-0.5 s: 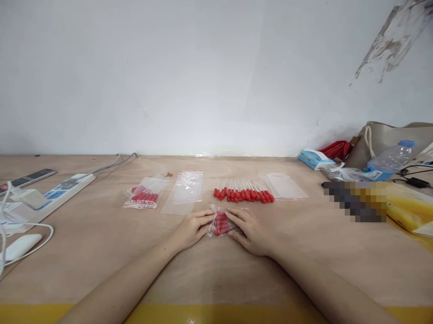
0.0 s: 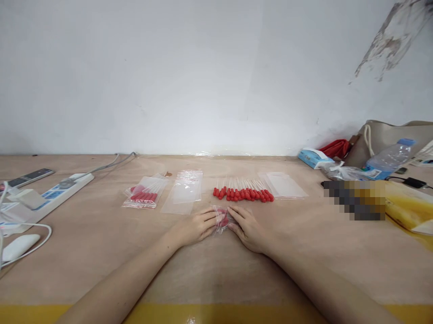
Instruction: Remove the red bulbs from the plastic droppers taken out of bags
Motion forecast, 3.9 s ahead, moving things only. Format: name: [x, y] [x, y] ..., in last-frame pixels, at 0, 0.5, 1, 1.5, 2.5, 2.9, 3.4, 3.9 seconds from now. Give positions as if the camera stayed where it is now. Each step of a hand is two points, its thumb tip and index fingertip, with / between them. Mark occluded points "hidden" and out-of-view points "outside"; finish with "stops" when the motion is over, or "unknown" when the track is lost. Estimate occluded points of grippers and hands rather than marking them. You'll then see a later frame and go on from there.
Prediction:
bunch of red-bulb droppers: [220, 217] [212, 215] [183, 182] [211, 189] stops
bunch of red-bulb droppers: hidden hidden [225, 213] [225, 213] [225, 213] [221, 218] [214, 218] [182, 174]
left hand: [216, 229]/[228, 219] [207, 218]/[214, 211] [180, 187]/[182, 180] [214, 195]/[213, 187] [219, 218]/[223, 212] [220, 220]/[222, 219] [212, 220]/[214, 219] [182, 179]/[182, 174]
right hand: [231, 225]/[227, 210] [233, 222]/[227, 208] [235, 221]/[228, 208] [235, 222]/[228, 208] [233, 223]/[225, 211] [233, 222]/[224, 211] [233, 223]/[224, 211] [233, 238]/[224, 215]

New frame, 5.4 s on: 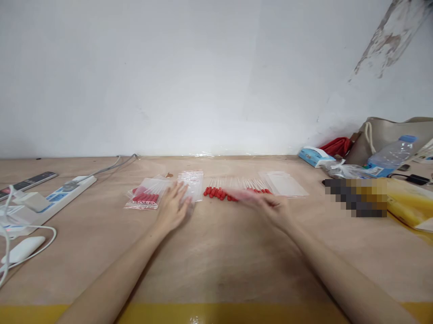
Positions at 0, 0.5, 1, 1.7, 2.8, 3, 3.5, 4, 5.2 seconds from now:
clear zip bag: [248, 197] [290, 190] [296, 194] stops
clear zip bag: [147, 194] [151, 192] [152, 180] [219, 225] [232, 231] [232, 232] [234, 231] [237, 234] [230, 225]
left hand: [189, 198]/[188, 186] [155, 193]/[150, 189] [150, 182]/[148, 174] [212, 210]/[208, 198] [228, 231]/[228, 218] [228, 231]/[227, 217] [220, 225]/[228, 217] [220, 229]/[224, 237] [219, 221]/[223, 216]
right hand: [262, 198]/[255, 196] [281, 188]/[286, 191] [243, 215]/[238, 210] [232, 234]/[220, 218] [226, 220]/[215, 222] [227, 221]/[223, 225] [233, 216]/[227, 220] [231, 220]/[226, 225] [240, 242]/[231, 215]

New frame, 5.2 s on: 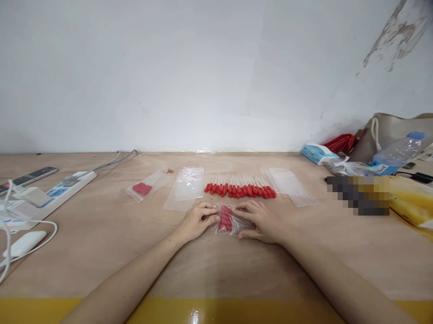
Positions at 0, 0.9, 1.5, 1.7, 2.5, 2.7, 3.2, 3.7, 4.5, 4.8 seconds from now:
bunch of red-bulb droppers: hidden hidden [227, 222] [223, 222] [170, 178] [192, 179] [206, 185] stops
bunch of red-bulb droppers: hidden hidden hidden hidden [229, 214] [229, 214] [229, 214] [229, 214] [225, 221] [205, 208]
left hand: [219, 218]/[223, 213] [221, 228]/[221, 223] [219, 229]/[221, 224] [218, 227]/[224, 224] [170, 185]/[169, 179] [189, 183]/[191, 177] [207, 192]/[207, 179] [211, 215]/[215, 215] [220, 224]/[219, 222] [200, 208]/[199, 203]

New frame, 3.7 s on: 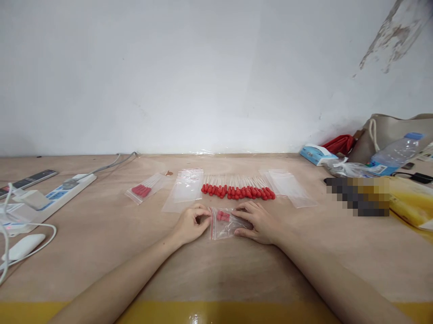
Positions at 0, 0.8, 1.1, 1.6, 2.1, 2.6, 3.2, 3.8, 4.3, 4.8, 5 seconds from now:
clear zip bag: [229, 223] [227, 223] [228, 222] [228, 222] [228, 223] [227, 226] [228, 227] [210, 212] [175, 199] stops
clear zip bag: [147, 187] [147, 187] [147, 187] [147, 187] [147, 187] [147, 187] [147, 187] [147, 187] [148, 185] [141, 192] [158, 199]
bunch of red-bulb droppers: [227, 217] [223, 223] [204, 210] [194, 172] [215, 186] [213, 187] hidden hidden hidden hidden hidden
left hand: [210, 217]/[214, 217] [219, 226]/[218, 224] [199, 210]/[198, 205] [192, 178]/[194, 174] [216, 188]/[223, 184] [216, 221]/[226, 209] unknown
right hand: [237, 234]/[230, 214] [237, 237]/[229, 218] [238, 237]/[230, 217] [237, 237]/[230, 217] [237, 237]/[230, 217] [237, 241]/[228, 216] [237, 215]/[237, 207] [233, 216]/[235, 212] [236, 220]/[234, 213] [236, 221]/[233, 214] [237, 214]/[235, 207]

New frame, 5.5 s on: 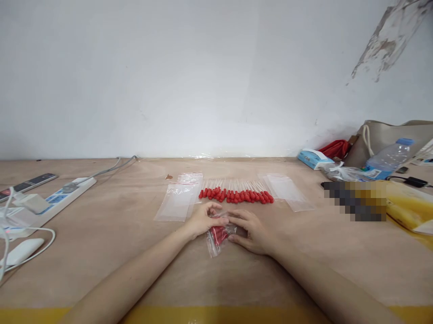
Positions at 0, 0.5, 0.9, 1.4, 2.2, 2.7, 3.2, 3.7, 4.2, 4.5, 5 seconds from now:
clear zip bag: [220, 233] [222, 229] [227, 233] [230, 239] [235, 239] [230, 232] [226, 226] stops
left hand: [228, 222]/[222, 211] [215, 226]/[207, 212] [223, 228]/[215, 211] [227, 236]/[221, 215] [224, 234]/[226, 224] [212, 222]/[217, 223] [214, 224]/[220, 225] [221, 236]/[219, 229] [216, 234]/[217, 232] [216, 235]/[219, 228] [218, 229]/[215, 221]
right hand: [231, 239]/[225, 219] [231, 234]/[231, 216] [228, 221]/[221, 217] [224, 230]/[214, 230] [224, 232]/[222, 234] [237, 222]/[232, 219] [235, 233]/[236, 219] [235, 230]/[232, 218] stops

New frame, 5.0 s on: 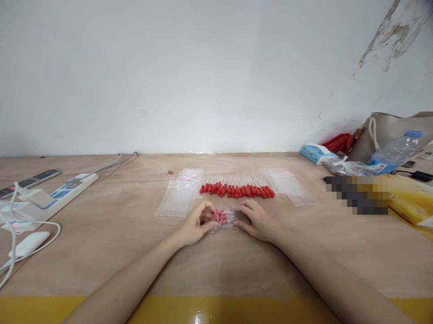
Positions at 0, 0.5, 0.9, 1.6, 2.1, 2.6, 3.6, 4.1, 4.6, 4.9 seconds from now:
bunch of red-bulb droppers: [219, 216] [207, 210] [204, 207] [196, 178] [199, 185] [199, 186] [199, 186] hidden hidden hidden
bunch of red-bulb droppers: hidden hidden [223, 214] [223, 214] [223, 214] [222, 215] [165, 172] [202, 182] [199, 185] [199, 185]
left hand: [219, 223]/[216, 215] [204, 215]/[203, 202] [203, 207]/[200, 200] [194, 182]/[201, 180] [197, 192]/[199, 184] [220, 223]/[220, 214] [162, 178]/[155, 175] [205, 181]/[206, 177] [213, 222]/[222, 209] [213, 227]/[220, 216]
right hand: [237, 223]/[235, 213] [237, 223]/[234, 212] [237, 223]/[234, 212] [237, 223]/[235, 212] [237, 223]/[234, 212] [237, 223]/[233, 211] [237, 223]/[232, 211] [237, 223]/[232, 211] [235, 226]/[230, 212] [237, 233]/[226, 212]

